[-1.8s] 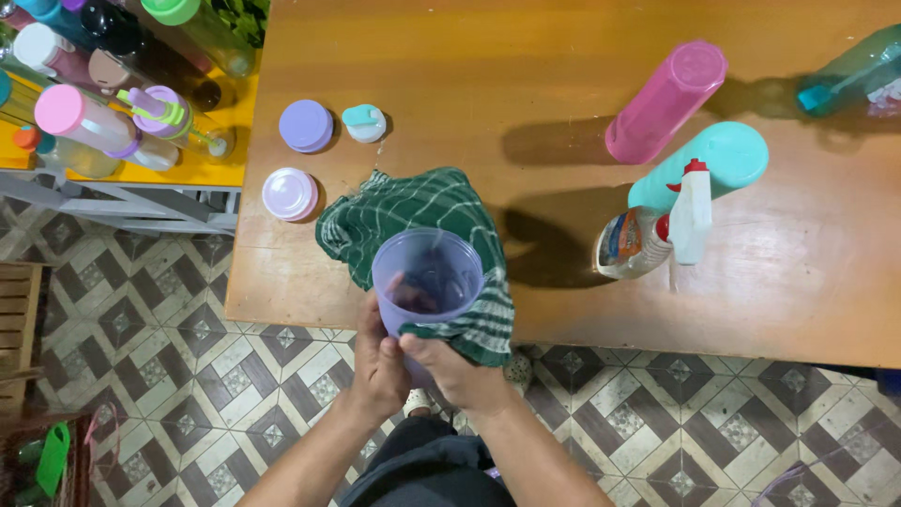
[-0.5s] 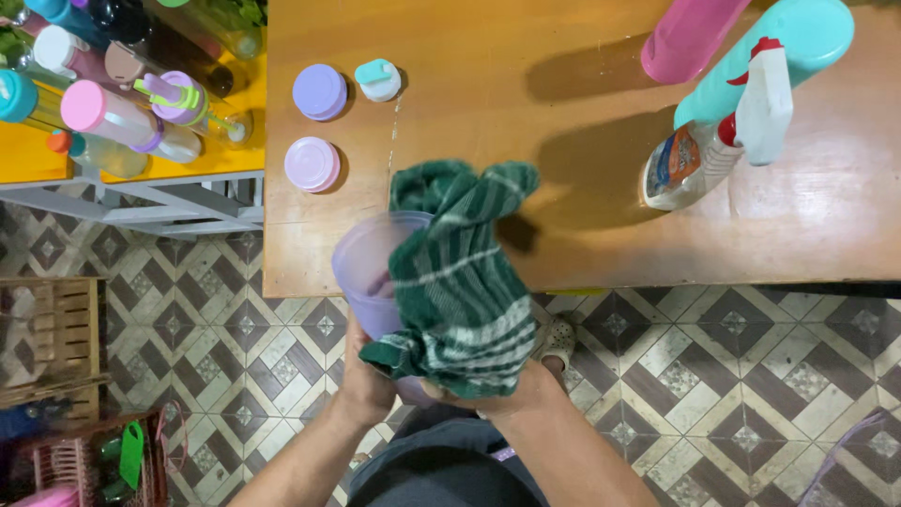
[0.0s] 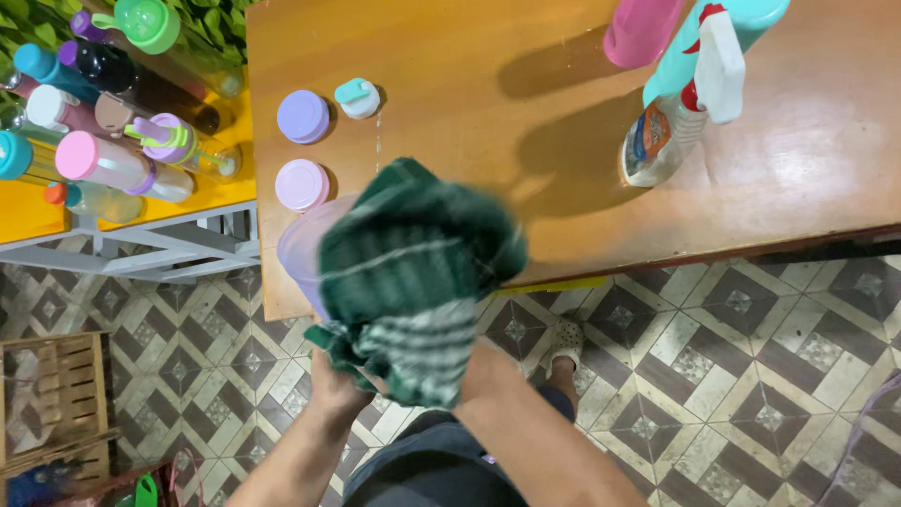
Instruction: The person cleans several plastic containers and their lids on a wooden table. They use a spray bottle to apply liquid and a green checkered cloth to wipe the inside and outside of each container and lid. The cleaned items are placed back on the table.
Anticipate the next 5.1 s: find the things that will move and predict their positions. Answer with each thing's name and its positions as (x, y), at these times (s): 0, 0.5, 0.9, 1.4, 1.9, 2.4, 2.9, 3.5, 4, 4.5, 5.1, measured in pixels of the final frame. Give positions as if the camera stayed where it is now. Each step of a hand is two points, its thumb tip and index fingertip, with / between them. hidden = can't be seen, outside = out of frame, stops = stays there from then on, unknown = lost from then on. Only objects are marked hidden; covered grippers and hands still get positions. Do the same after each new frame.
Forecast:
translucent purple tumbler: (313, 261) (407, 258) (467, 253) (524, 194) (404, 197) (344, 190) (414, 232) (434, 241) (415, 267) (389, 284) (470, 279)
green checkered cloth: (415, 275) (476, 292) (535, 233) (554, 301) (464, 252) (414, 271) (405, 330) (398, 304) (359, 277) (327, 301) (416, 342)
left hand: (334, 311)/(350, 277) (437, 308)/(394, 251) (416, 301)/(438, 236) (448, 248)/(443, 230) (399, 233)/(411, 203) (392, 249)/(394, 218) (438, 315)/(412, 236) (464, 273)/(435, 209) (410, 294)/(336, 193) (346, 309)/(323, 214) (466, 348)/(421, 227)
right hand: (351, 361)/(333, 331) (401, 335)/(390, 306) (488, 275)/(475, 249) (539, 244)/(526, 225) (434, 250)/(433, 229) (400, 309)/(395, 291) (409, 259)/(450, 159) (421, 292)/(478, 186) (406, 316)/(450, 207) (373, 339)/(447, 236) (450, 356)/(547, 239)

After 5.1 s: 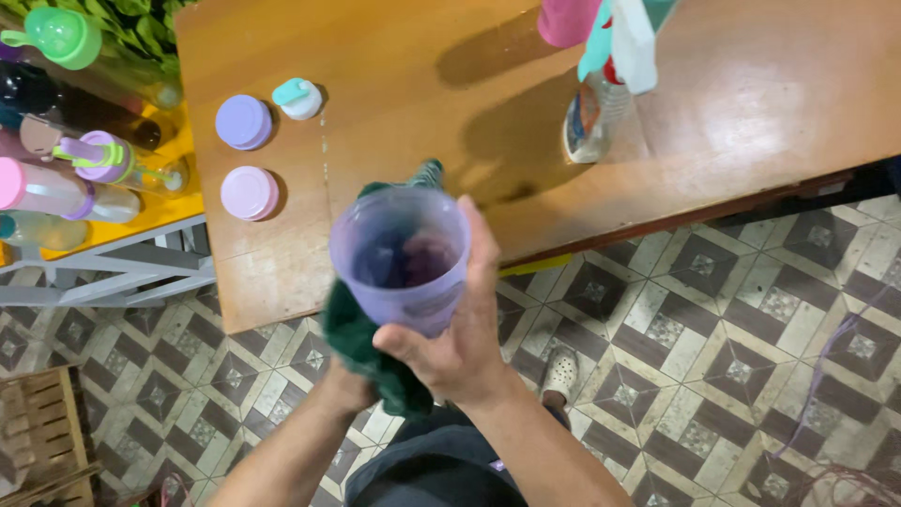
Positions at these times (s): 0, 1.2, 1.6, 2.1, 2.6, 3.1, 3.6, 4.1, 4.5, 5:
translucent purple tumbler: (404, 266) (360, 315) (180, 280) (78, 296) (96, 259) (247, 224) (291, 158) (110, 151) (106, 162) (47, 157)
green checkered cloth: (359, 338) (354, 395) (223, 360) (81, 361) (61, 315) (197, 185) (232, 199) (86, 201) (96, 223) (65, 257)
left hand: (407, 336)/(353, 221) (358, 355)/(329, 284) (204, 351)/(222, 281) (59, 374)/(58, 284) (44, 314)/(60, 240) (187, 213)/(198, 179) (224, 193)/(253, 179) (64, 183)/(65, 148) (86, 196)/(119, 160) (26, 206)/(69, 175)
right hand: (388, 346)/(477, 215) (371, 399)/(377, 262) (164, 332)/(200, 209) (50, 293)/(90, 220) (80, 279)/(130, 204) (194, 186)/(194, 186) (214, 132)/(220, 109) (91, 189)/(136, 119) (78, 200)/(128, 117) (56, 152)/(105, 101)

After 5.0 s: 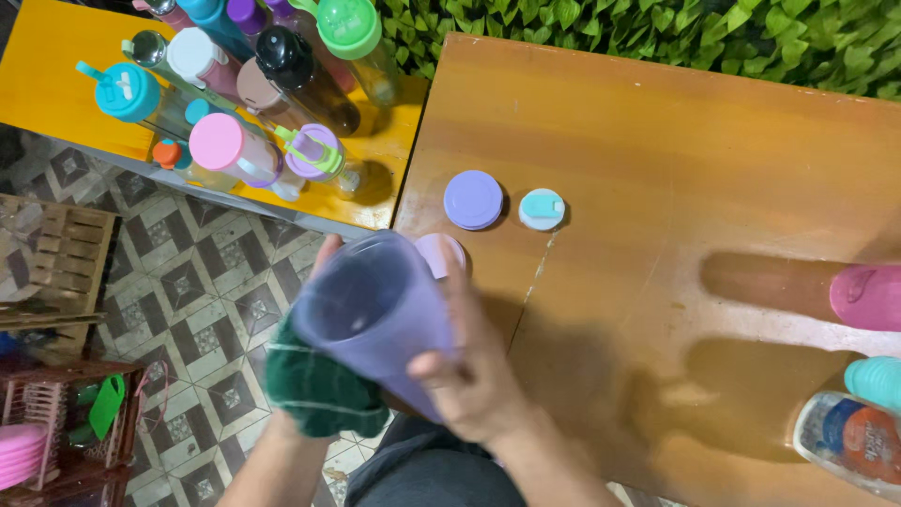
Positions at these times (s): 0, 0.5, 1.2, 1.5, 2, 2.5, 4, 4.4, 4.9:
translucent purple tumbler: (380, 321) (354, 309) (326, 312) (325, 289) (324, 269) (277, 305) (366, 277) (649, 217) (585, 292)
green checkered cloth: (313, 383) (324, 320) (272, 319) (309, 361) (306, 345) (240, 324) (337, 355) (460, 352) (490, 348)
left hand: (315, 333)/(334, 253) (303, 325)/(313, 327) (258, 306)/(271, 231) (300, 350)/(320, 252) (323, 330)/(338, 280) (254, 311)/(297, 277) (355, 327)/(370, 289) (538, 400)/(564, 337) (493, 239)/(490, 177)
right hand: (419, 366)/(440, 244) (386, 362)/(375, 275) (299, 362)/(344, 253) (329, 323)/(373, 227) (300, 317)/(371, 227) (247, 333)/(322, 238) (371, 342)/(426, 243) (576, 307)/(668, 228) (581, 358)/(640, 291)

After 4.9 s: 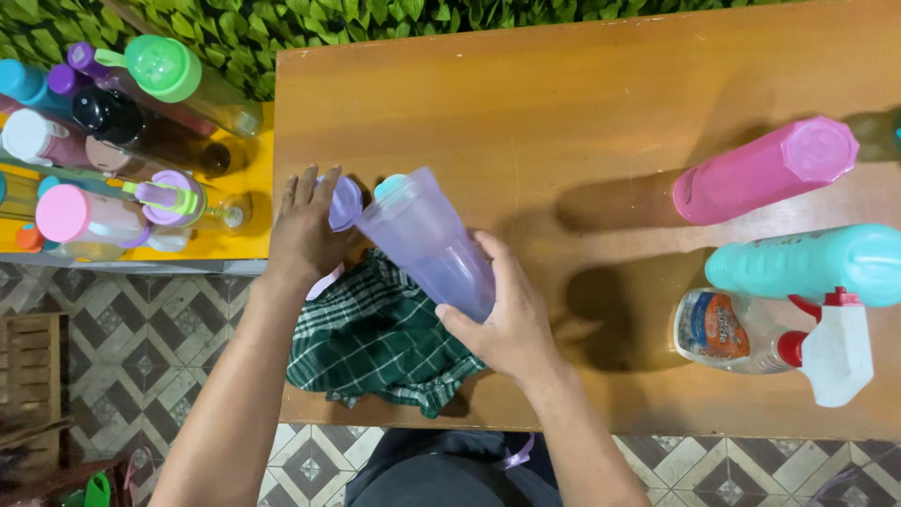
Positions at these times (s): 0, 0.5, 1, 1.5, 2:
translucent purple tumbler: (429, 246) (385, 275) (304, 316) (227, 362) (214, 410)
purple screw lid: (342, 203) (301, 240) (255, 310) (178, 372) (140, 434)
left hand: (364, 224)/(337, 166) (275, 232)/(307, 204) (240, 293)/(271, 276) (152, 354)/(200, 335) (115, 454)/(154, 382)
right hand: (445, 309)/(477, 230) (421, 321)/(406, 256) (342, 355)/(286, 302) (259, 384)/(180, 366) (237, 416)/(245, 346)

